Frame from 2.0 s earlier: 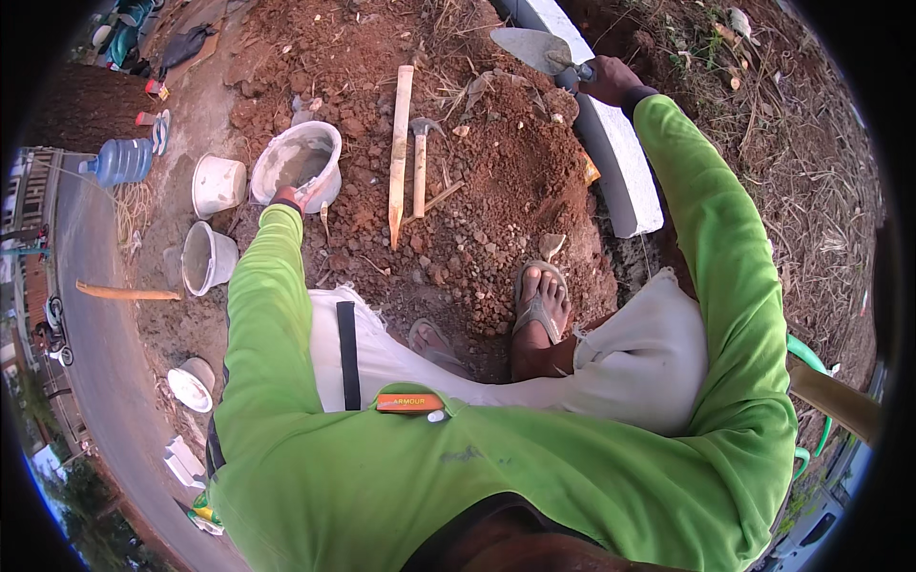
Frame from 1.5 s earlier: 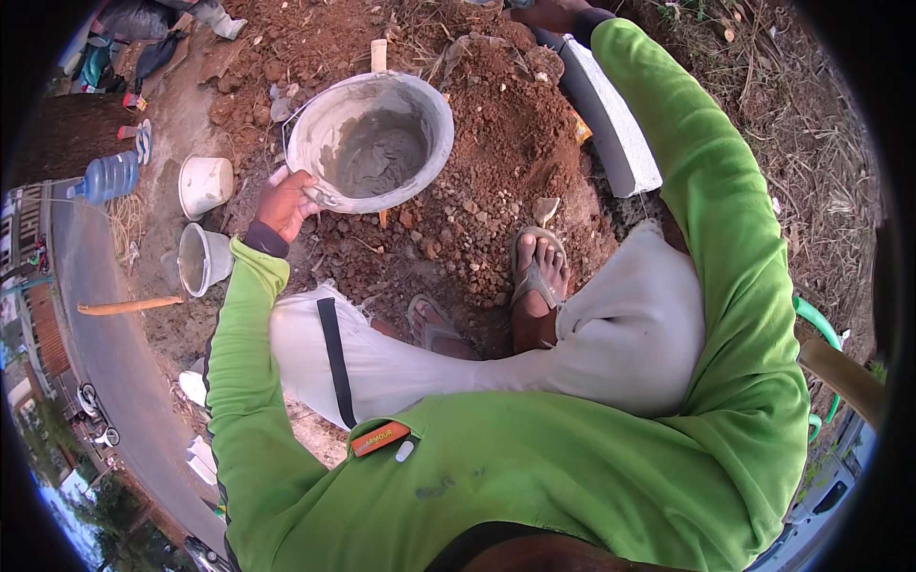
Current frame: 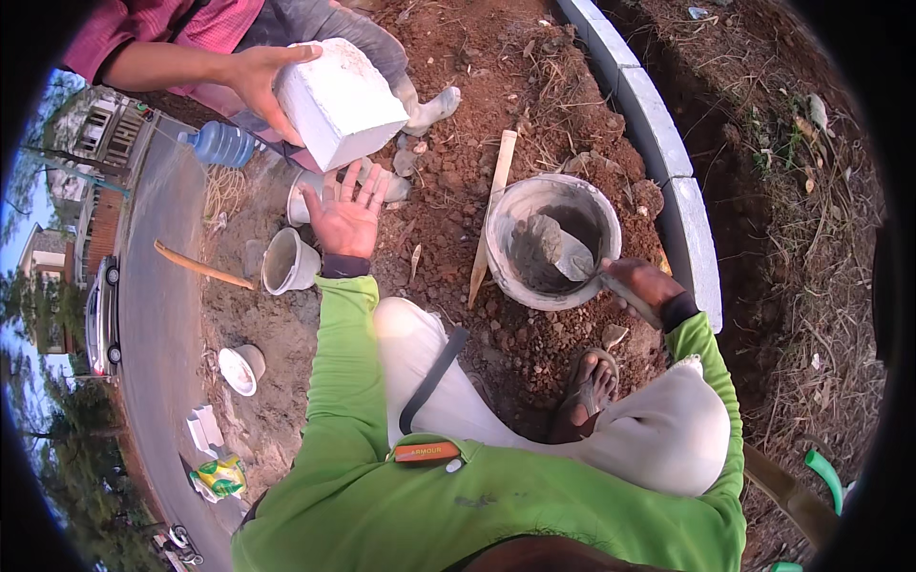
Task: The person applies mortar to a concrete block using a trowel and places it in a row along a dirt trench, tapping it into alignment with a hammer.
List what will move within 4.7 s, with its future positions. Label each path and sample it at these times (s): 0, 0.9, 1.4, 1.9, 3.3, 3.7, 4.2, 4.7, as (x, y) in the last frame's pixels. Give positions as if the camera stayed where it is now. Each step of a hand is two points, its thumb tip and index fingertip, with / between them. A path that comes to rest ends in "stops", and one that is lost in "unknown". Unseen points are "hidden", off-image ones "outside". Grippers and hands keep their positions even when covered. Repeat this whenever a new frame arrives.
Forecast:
trowel with wooden handle: (584, 265) (609, 191) (591, 212) (625, 174) (655, 157) (599, 201) (584, 213) hidden
white concrete block: (341, 103) (512, 208) (525, 205) (522, 198) (527, 218) (536, 216) (439, 174) (437, 189)
left hand: (317, 179)/(354, 164) (467, 204)/(504, 194) (473, 195)/(518, 188) (469, 192)/(519, 186) (501, 248)/(513, 206) (536, 262)/(521, 191) (460, 213)/(421, 164) (456, 222)/(416, 174)
right hand: (607, 263)/(609, 288) (641, 228)/(625, 246) (603, 257)/(618, 229) (628, 232)/(641, 207) (654, 236)/(654, 216) (627, 255)/(635, 217) (615, 233)/(621, 221) (575, 254)/(585, 246)

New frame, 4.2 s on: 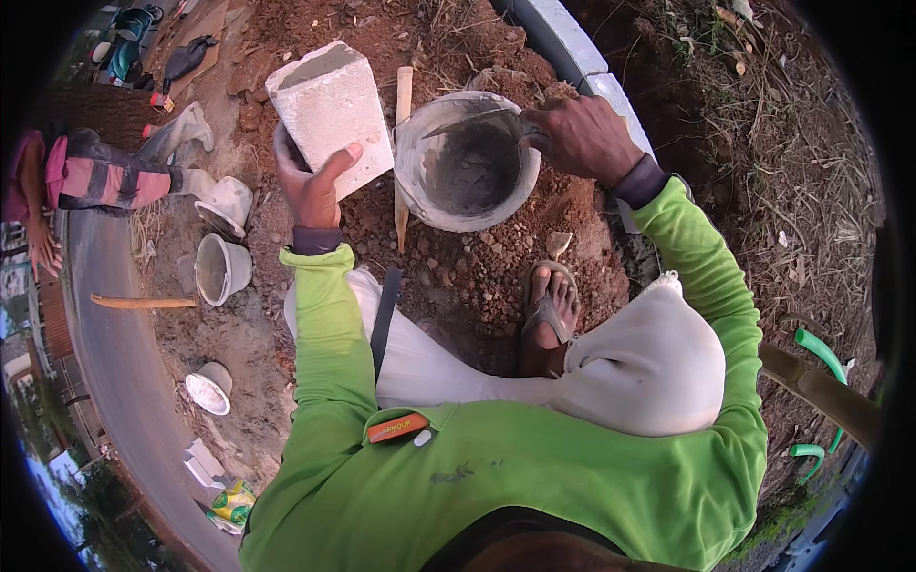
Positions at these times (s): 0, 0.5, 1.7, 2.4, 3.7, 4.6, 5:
trowel with wooden handle: (494, 117) hidden (481, 89) (498, 99) (499, 188) stops
white concrete block: (331, 117) (328, 134) (399, 120) (381, 116) (398, 102) (727, 216) (696, 246)
left hand: (357, 148)/(308, 112) (354, 158)/(305, 124) (415, 163)/(356, 103) (410, 149)/(346, 107) (353, 125)/(430, 99) (385, 109)/(413, 107) (363, 113)/(371, 105)
right hand: (533, 133)/(538, 120) (497, 167)/(507, 157) (536, 138)/(543, 98) (543, 153)/(550, 118) (539, 91)/(491, 87) (754, 215)/(771, 193) (686, 265)/(720, 228)

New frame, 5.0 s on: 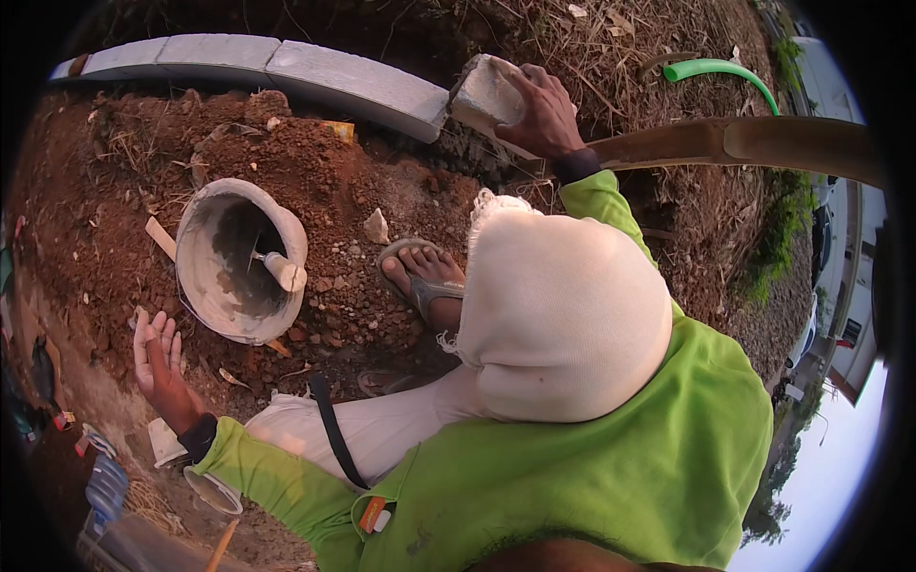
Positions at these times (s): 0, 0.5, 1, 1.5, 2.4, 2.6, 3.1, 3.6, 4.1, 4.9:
white concrete block: (494, 100) (491, 120) (478, 130) (476, 132) (473, 135) (476, 138) (476, 134) (476, 132) (486, 113) (390, 85)
left hand: (143, 335)/(144, 313) (150, 322)/(149, 302) (151, 312)/(150, 293) (152, 302)/(152, 285) (155, 297)/(154, 281) (157, 298)/(155, 282) (156, 304)/(154, 287) (158, 302)/(156, 285) (156, 309)/(154, 290) (189, 296)/(170, 294)
right hand: (500, 125)/(501, 63) (496, 143)/(494, 84) (486, 157)/(482, 99) (478, 161)/(476, 104) (475, 153)/(472, 107) (480, 140)/(477, 102) (483, 154)/(481, 105) (484, 154)/(483, 105) (498, 136)/(508, 82) (431, 67)/(404, 40)

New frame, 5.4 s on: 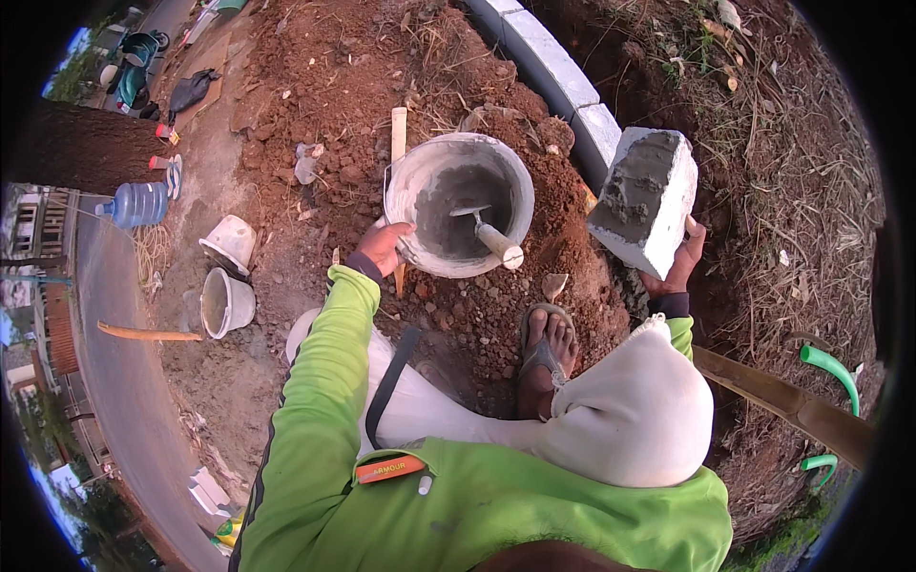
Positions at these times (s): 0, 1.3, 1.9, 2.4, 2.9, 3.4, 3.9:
white bucket of mortar: (459, 204) (418, 144) stops
white concrete block: (643, 200) (580, 236) (566, 262) (555, 265) (475, 208) (462, 223) (460, 225)
left hand: (410, 222)/(415, 213) (467, 214)/(451, 177) (511, 298)/(518, 204) (507, 300)/(513, 209) (462, 258)/(423, 197) (452, 270)/(418, 221) (369, 298)/(372, 264)
right hand: (693, 222)/(664, 196) (605, 242)/(574, 227) (607, 254)/(572, 245) (603, 245)/(566, 240) (546, 169)/(521, 189) (561, 163)/(542, 175) (552, 104)/(525, 115)

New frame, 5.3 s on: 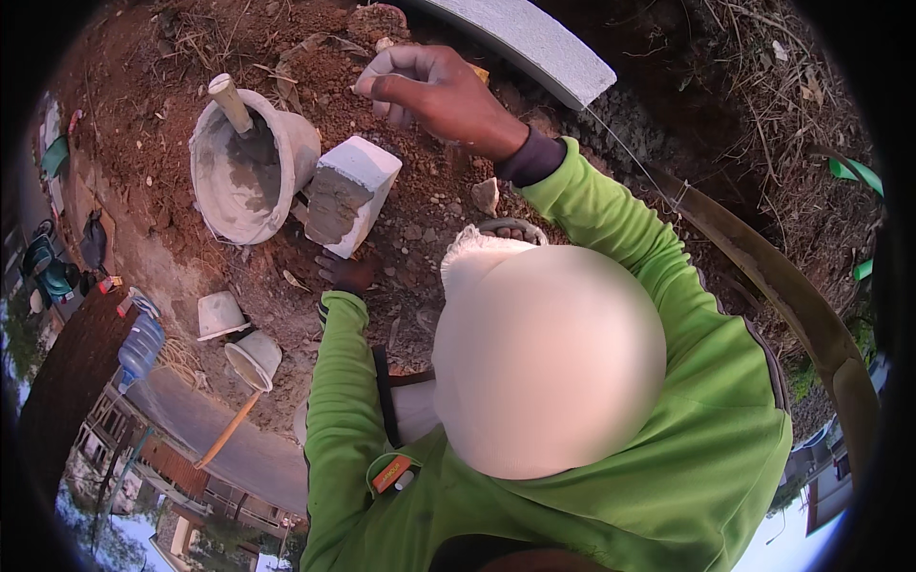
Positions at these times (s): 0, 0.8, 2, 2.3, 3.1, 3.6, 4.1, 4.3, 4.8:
left hand: (374, 257)/(325, 249) (376, 250)/(330, 246) (368, 251)/(354, 245) (362, 257)/(357, 254) (265, 276)/(258, 262) (282, 269)/(271, 246) (287, 267)/(276, 244) stops
right hand: (368, 92)/(363, 99) (480, 80)/(464, 87) (414, 214)/(409, 206) (439, 204)/(438, 204) (423, 219)/(428, 215) (449, 282)/(445, 272) (456, 293)/(450, 286) (463, 293)/(450, 284) (462, 301)/(450, 287)

